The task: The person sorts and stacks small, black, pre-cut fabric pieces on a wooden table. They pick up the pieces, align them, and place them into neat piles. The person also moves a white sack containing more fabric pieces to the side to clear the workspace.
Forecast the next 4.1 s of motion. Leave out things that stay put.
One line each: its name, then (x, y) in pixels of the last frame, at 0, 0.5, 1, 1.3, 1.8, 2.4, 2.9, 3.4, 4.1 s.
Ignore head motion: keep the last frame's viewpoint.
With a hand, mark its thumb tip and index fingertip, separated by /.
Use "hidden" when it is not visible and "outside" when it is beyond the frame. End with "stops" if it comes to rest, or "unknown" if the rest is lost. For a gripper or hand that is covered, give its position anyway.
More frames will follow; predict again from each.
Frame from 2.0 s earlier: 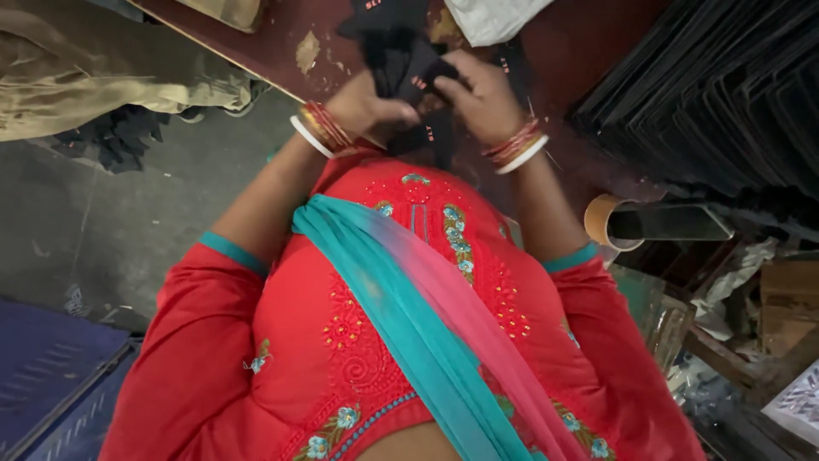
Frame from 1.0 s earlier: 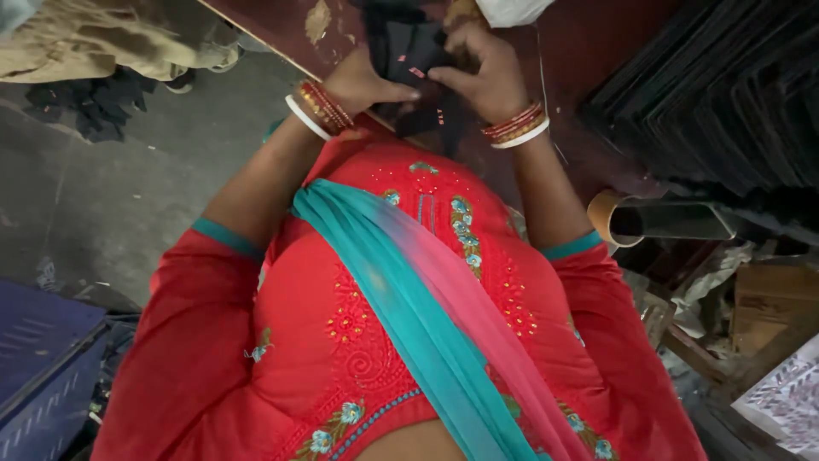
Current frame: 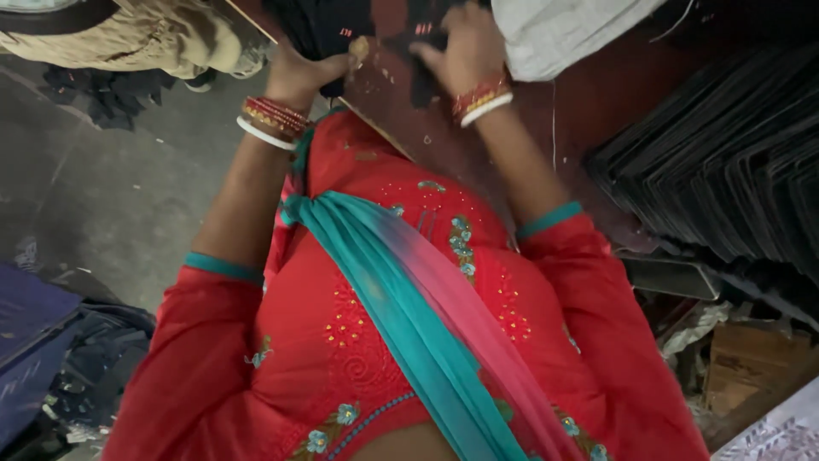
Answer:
stack of black fabric pieces: (326, 28) (381, 48) (339, 30) (370, 76) (335, 38) (339, 41) (342, 41) (332, 42) (404, 62)
black fabric piece: hidden hidden (461, 9) (461, 9) (453, 18) (398, 17) hidden hidden hidden
left hand: (348, 57)/(324, 24) (403, 92)/(400, 65) (360, 67)/(357, 40) (382, 119)/(395, 89) (369, 70)/(363, 53) (373, 68)/(371, 44) (374, 70)/(370, 43) (368, 69)/(363, 47) (417, 112)/(416, 60)
right hand: (415, 49)/(441, 29) (425, 50)/(423, 40) (434, 78)/(446, 45) (409, 99)/(421, 73) (471, 35)/(464, 3) (402, 30)/(426, 10) unknown

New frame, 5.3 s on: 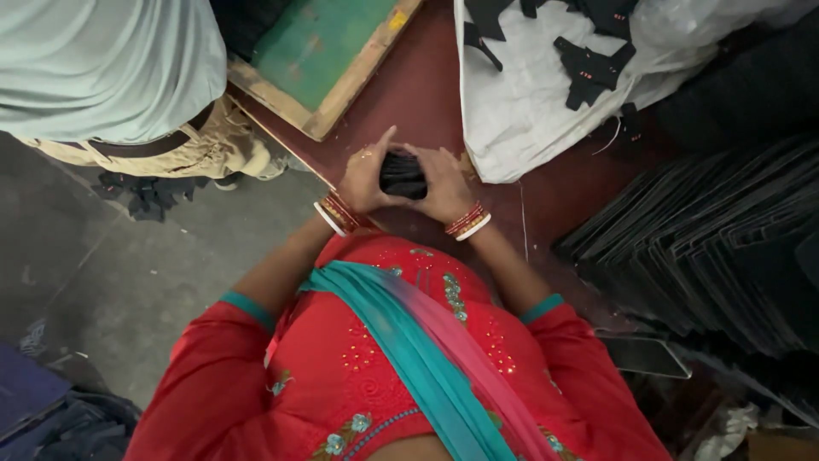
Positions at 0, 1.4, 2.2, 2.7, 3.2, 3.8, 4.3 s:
stack of black fabric pieces: (403, 175) (421, 169) (432, 165) (437, 166) (420, 157) (416, 153) (394, 110)
green tray with wooden frame: (314, 45) (314, 45) (333, 42) (288, 48) (255, 88) (224, 81) (224, 81)
left hand: (409, 204)/(393, 126) (421, 196)/(408, 144) (274, 54)/(205, 52) (216, 81)/(146, 59) (205, 153)/(131, 133) (397, 189)/(393, 107) (382, 134)/(383, 75)
right hand: (400, 199)/(414, 149) (424, 193)/(436, 152) (438, 190)/(456, 155) (440, 194)/(460, 161) (424, 184)/(447, 151) (423, 179)/(443, 141) (395, 139)/(413, 95)

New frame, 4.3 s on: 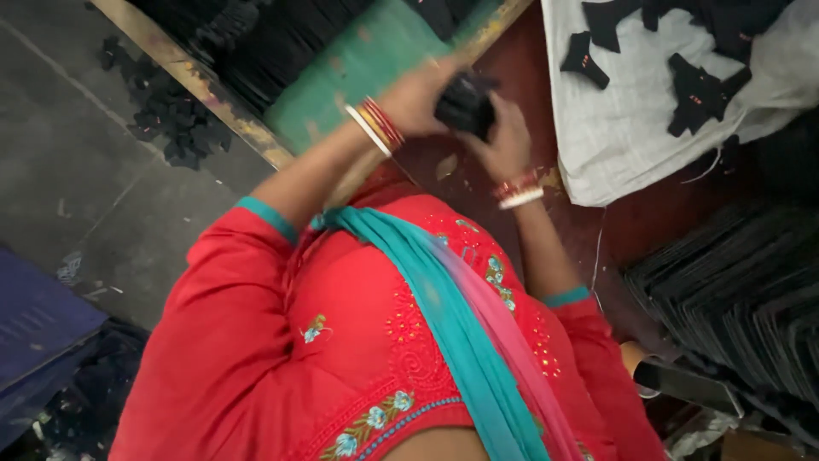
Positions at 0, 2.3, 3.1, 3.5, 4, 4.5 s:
stack of black fabric pieces: (466, 105) outside (441, 8) (432, 40) (428, 49) (439, 15)
left hand: (449, 127)/(465, 67) outside (364, 73)/(352, 12) (220, 99)/(162, 78) (377, 129)/(348, 57) (440, 44)/outside
right hand: (459, 134)/(487, 93) (425, 43)/(440, 25) (438, 65)/(461, 27) (453, 53)/(460, 51) (444, 70)/(451, 63) (448, 35)/(457, 29)

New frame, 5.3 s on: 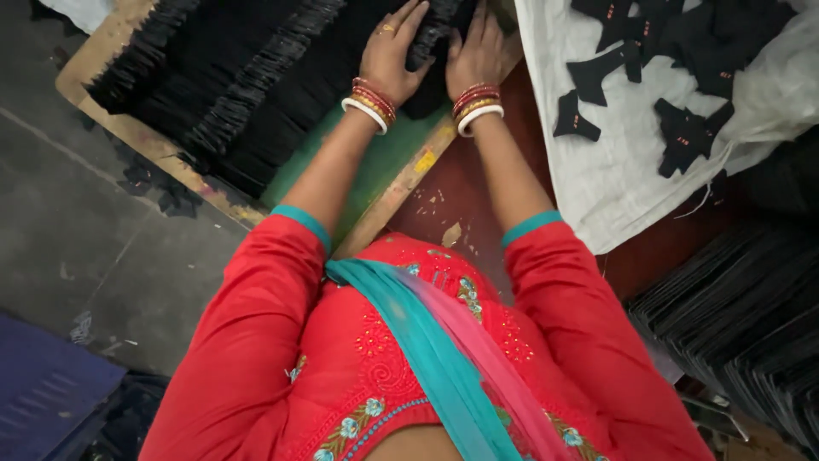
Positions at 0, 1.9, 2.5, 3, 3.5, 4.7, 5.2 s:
white woven sack: (627, 134) (627, 134) (627, 134) (627, 134) (627, 134) (627, 134) (678, 70)
crumpled clear plastic bag: (781, 90) (781, 90) (781, 90) (781, 90) (781, 90) (781, 90) outside
right hand: (455, 29)/outside (586, 230)/(588, 222) (612, 244)/(616, 241) (591, 237)/(594, 234) (586, 242)/(593, 238) (604, 247)/(606, 244) outside

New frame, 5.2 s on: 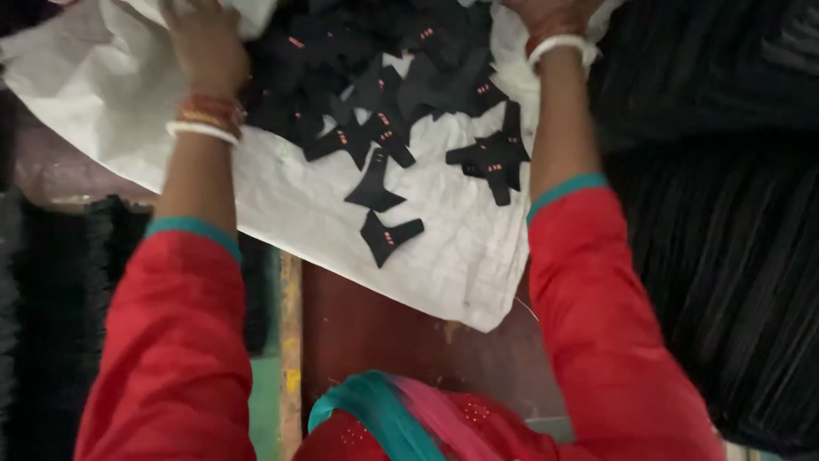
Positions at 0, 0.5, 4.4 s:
white woven sack: (366, 174) (324, 184) (331, 105)
crumpled clear plastic bag: (537, 32) outside hidden
heap of loose black fabric pieces: (377, 70) (377, 70) outside
right hand: (498, 10)/outside (489, 51)/(491, 11) outside

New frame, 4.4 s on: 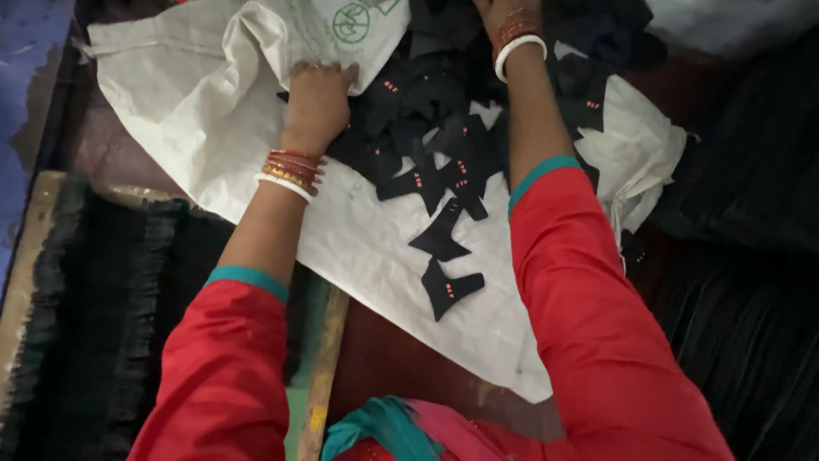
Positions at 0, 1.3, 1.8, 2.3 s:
white woven sack: (371, 192) (359, 229) (361, 232) (365, 238)
heap of loose black fabric pieces: (454, 96) (408, 164) stops
left hand: (343, 90)/(354, 74) (340, 131)/(350, 115) (336, 138)/(345, 121) (341, 143)/(348, 130)

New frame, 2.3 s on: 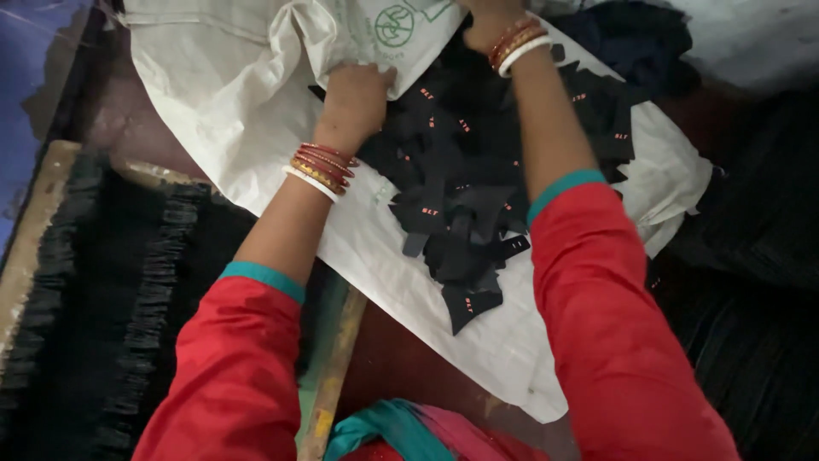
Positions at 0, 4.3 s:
white woven sack: (384, 199) (584, 259)
heap of loose black fabric pieces: (473, 147) (499, 309)
left hand: (378, 91)/(388, 78) (445, 204)/(419, 166)
right hand: (471, 27)/(456, 2) (476, 217)/(491, 195)

